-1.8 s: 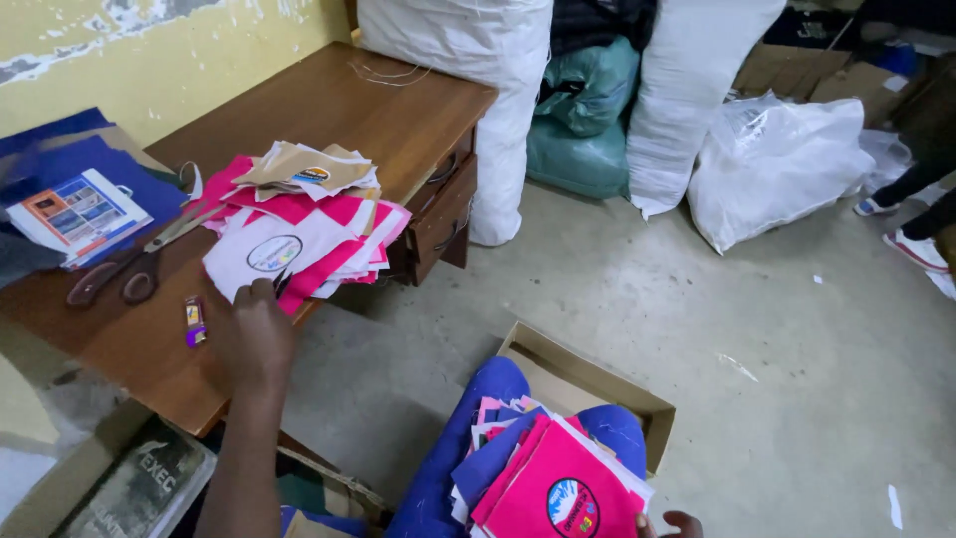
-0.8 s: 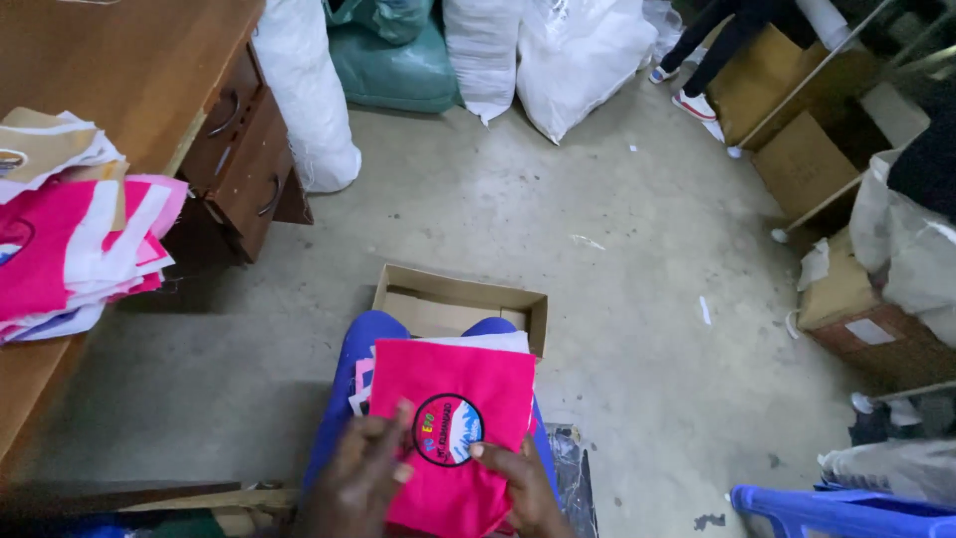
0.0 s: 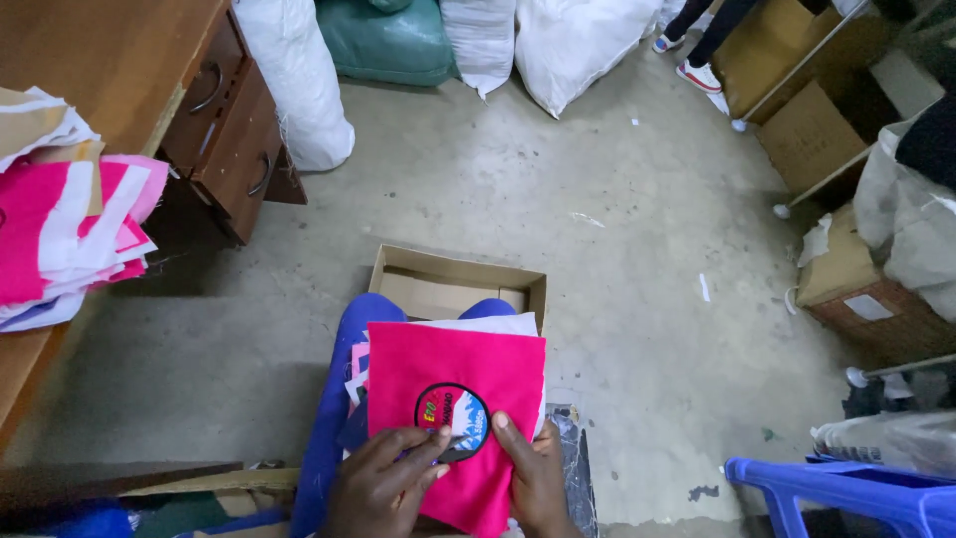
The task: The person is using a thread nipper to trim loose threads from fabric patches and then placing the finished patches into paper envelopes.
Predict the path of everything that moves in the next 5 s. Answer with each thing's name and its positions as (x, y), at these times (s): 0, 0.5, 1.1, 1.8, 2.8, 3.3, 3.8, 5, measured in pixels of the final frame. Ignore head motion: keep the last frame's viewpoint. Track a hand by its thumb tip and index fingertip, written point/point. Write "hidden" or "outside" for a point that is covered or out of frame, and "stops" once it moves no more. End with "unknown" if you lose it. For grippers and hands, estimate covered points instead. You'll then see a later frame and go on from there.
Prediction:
right hand: (503, 422)/(497, 419) (501, 417)/(492, 418) (492, 421)/(487, 426) (490, 426)/(485, 429) (491, 433)/(485, 436) (495, 436)/(482, 440) (502, 429)/(491, 439) (497, 437)/(494, 439)

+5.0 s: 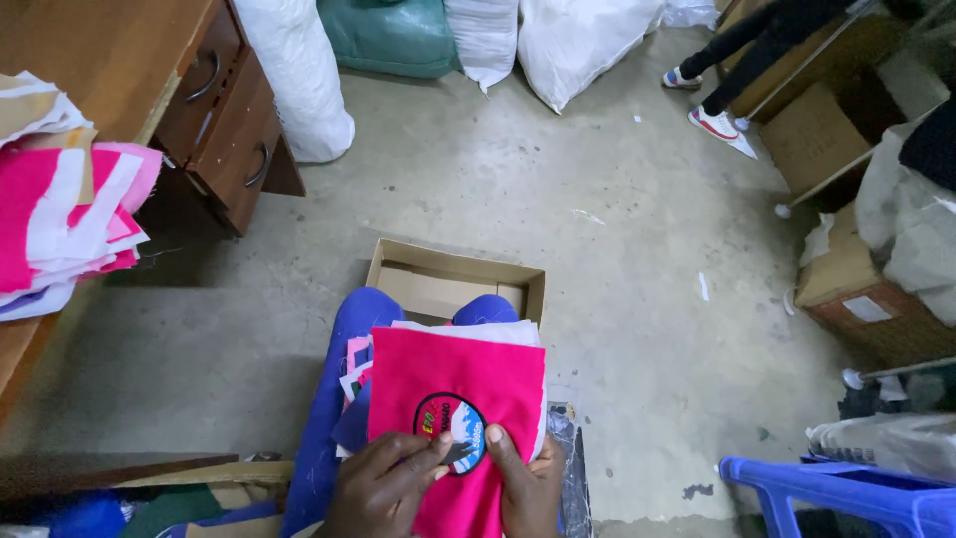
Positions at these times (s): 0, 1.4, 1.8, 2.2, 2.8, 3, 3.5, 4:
small dark thread nipper: (453, 453) (449, 456) (448, 458) (447, 446) (437, 433) (437, 433) (437, 432) (447, 462)
left hand: (435, 473)/(445, 442) (438, 473)/(442, 440) (440, 476)/(448, 441) (432, 467)/(440, 433) (425, 452)/(433, 422) (429, 447)/(432, 418) (427, 450)/(431, 420) (433, 482)/(445, 443)
right hand: (496, 433)/(492, 436) (503, 431)/(492, 443) (501, 430)/(493, 449) (504, 433)/(504, 412) (500, 433)/(504, 416) (494, 436)/(491, 410) (495, 442)/(500, 418) (493, 413)/(487, 411)

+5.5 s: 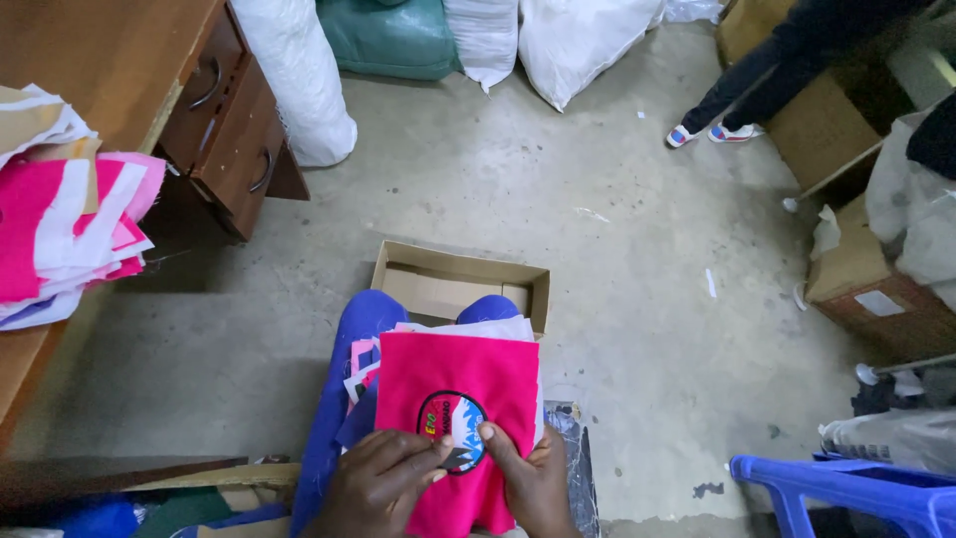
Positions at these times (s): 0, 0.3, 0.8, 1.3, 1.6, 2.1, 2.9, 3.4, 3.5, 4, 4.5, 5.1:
pink fabric patch with round embroidered logo and white backing: (457, 424) (457, 424) (453, 406) (481, 388) (478, 388) (468, 396) (476, 396) (477, 397) (478, 397) (478, 400) (479, 401) (485, 403)
small dark thread nipper: (451, 459) (451, 454) (438, 414) (442, 450) (445, 453) (441, 448) (436, 455) (436, 455) (439, 456) (436, 462) (437, 461) (443, 459)
left hand: (435, 477)/(447, 449) (433, 473)/(446, 444) (430, 439)/(432, 400) (430, 469)/(437, 434) (436, 473)/(441, 436) (430, 469)/(432, 444) (427, 475)/(424, 442) (422, 476)/(426, 438) (428, 478)/(429, 444) (426, 481)/(428, 447) (426, 481)/(430, 445) (436, 480)/(435, 452)
right hand: (487, 432)/(489, 444) (486, 433)/(486, 435) (476, 443)/(465, 407) (495, 439)/(505, 401) (495, 438)/(490, 414) (484, 442)/(491, 406) (493, 448)/(499, 415) (489, 449)/(521, 403) (489, 448)/(524, 403) (489, 452)/(517, 408) (491, 452)/(512, 414) (491, 456)/(509, 416)

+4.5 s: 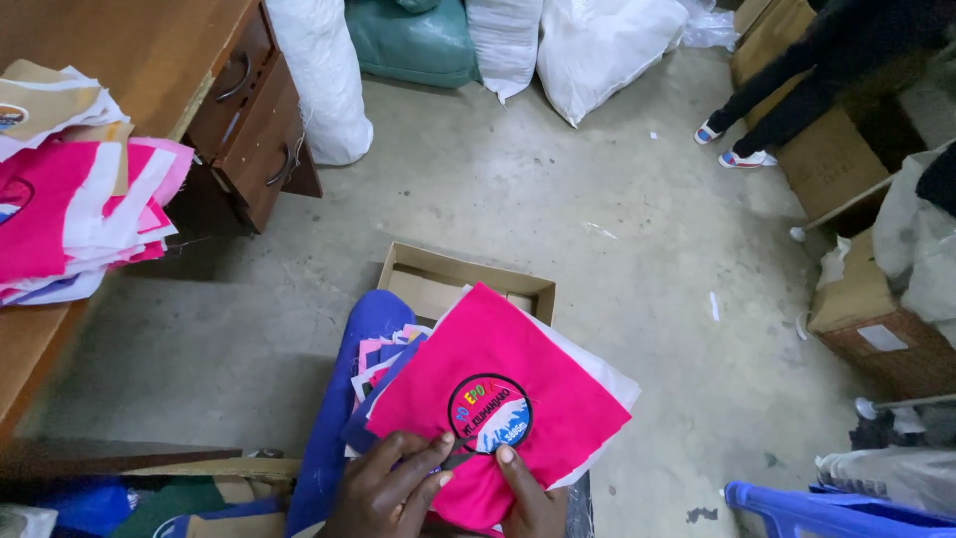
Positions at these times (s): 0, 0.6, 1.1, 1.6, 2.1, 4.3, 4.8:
small dark thread nipper: (453, 459) (459, 458) (456, 449) (458, 454) (459, 451) (446, 421) (447, 422)
left hand: (441, 477)/(446, 443) (450, 477)/(451, 450) (441, 473)/(450, 438) (448, 473)/(448, 438) (455, 473)/(451, 435) (444, 444)/(437, 414) (442, 447)/(440, 419)

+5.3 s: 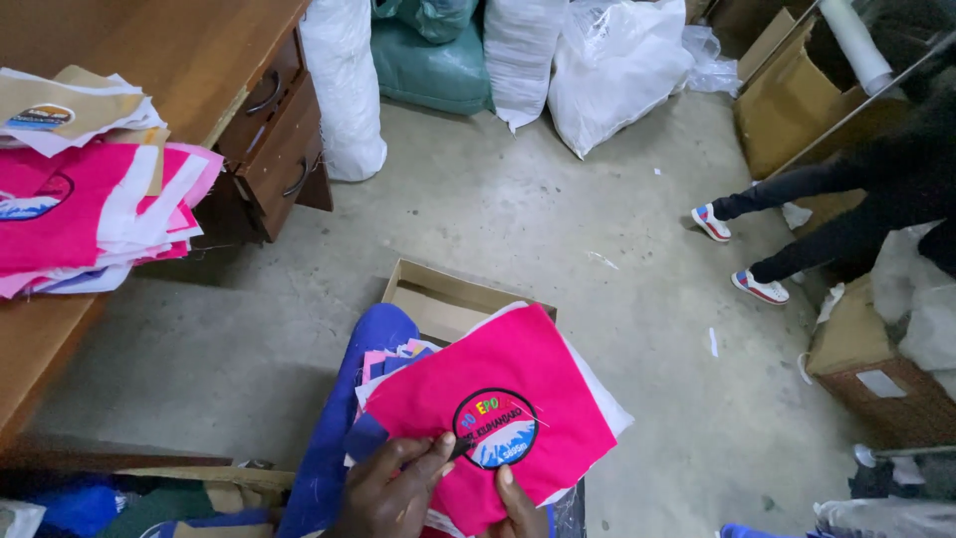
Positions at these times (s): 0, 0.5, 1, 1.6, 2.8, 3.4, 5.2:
pink fabric patch with round embroidered logo and white backing: (494, 415) (494, 416) (486, 418) (484, 424) (487, 431) (478, 436) hidden
small dark thread nipper: (457, 447) (454, 451) (433, 438) (452, 449) (456, 452) (454, 451) hidden
left hand: (443, 469)/(448, 442) (436, 473)/(448, 436) (435, 459)/(434, 424) (440, 465)/(445, 447) (443, 470)/(455, 438) (438, 471)/(454, 440) (440, 446)/(470, 421)
right hand: (504, 476)/(512, 439) (517, 474)/(509, 428) (514, 474)/(498, 433) (518, 472)/(499, 435) (525, 482)/(525, 475) (520, 481)/(522, 474) unknown

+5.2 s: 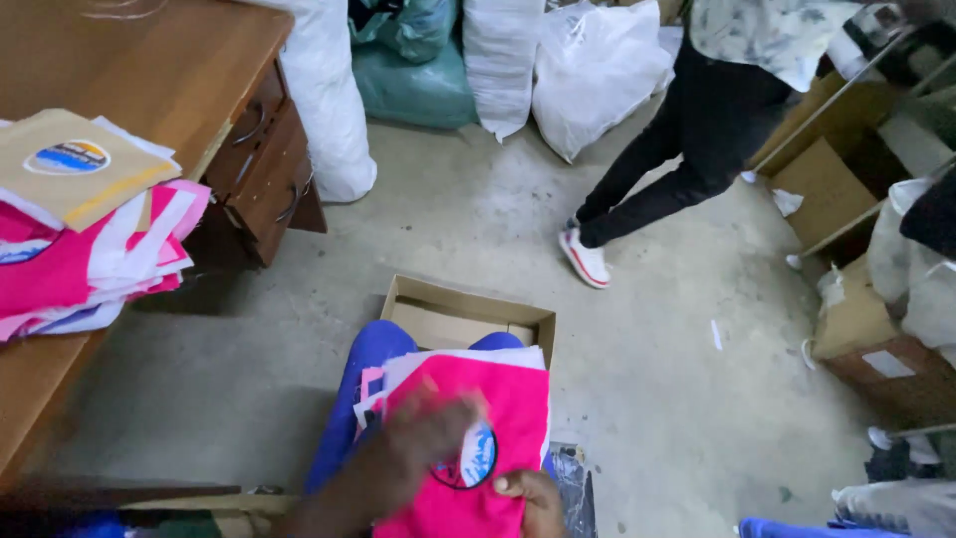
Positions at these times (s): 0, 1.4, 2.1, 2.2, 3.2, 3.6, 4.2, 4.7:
pink fabric patch with round embroidered logo and white backing: hidden (479, 441) (479, 447) (479, 446) (477, 448) (444, 457) (456, 432) (445, 426)
small dark thread nipper: hidden (448, 479) (449, 483) (450, 481) (453, 472) (444, 499) (239, 321) (61, 166)
left hand: (433, 456)/(463, 429) (430, 496)/(451, 458) (433, 498)/(452, 462) (434, 497)/(453, 461) (439, 487)/(455, 456) (440, 504)/(454, 485) (389, 430)/(400, 420) (26, 181)/(23, 147)

